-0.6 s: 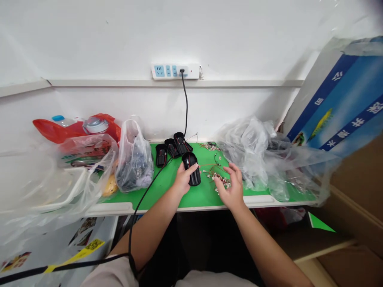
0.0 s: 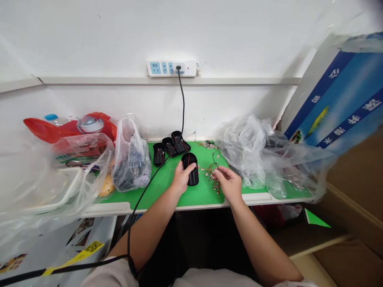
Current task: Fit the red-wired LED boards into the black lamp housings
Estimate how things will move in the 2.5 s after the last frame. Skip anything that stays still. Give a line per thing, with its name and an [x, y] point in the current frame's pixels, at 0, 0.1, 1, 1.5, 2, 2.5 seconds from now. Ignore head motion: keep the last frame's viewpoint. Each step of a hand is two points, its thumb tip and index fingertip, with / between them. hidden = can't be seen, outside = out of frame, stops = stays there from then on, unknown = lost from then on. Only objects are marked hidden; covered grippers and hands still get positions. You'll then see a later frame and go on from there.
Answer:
right hand: [216, 171]/[217, 167] [215, 172]/[217, 168] [217, 172]/[217, 171] [213, 182]/[209, 181] [236, 167]/[233, 166] [262, 151]/[257, 149]

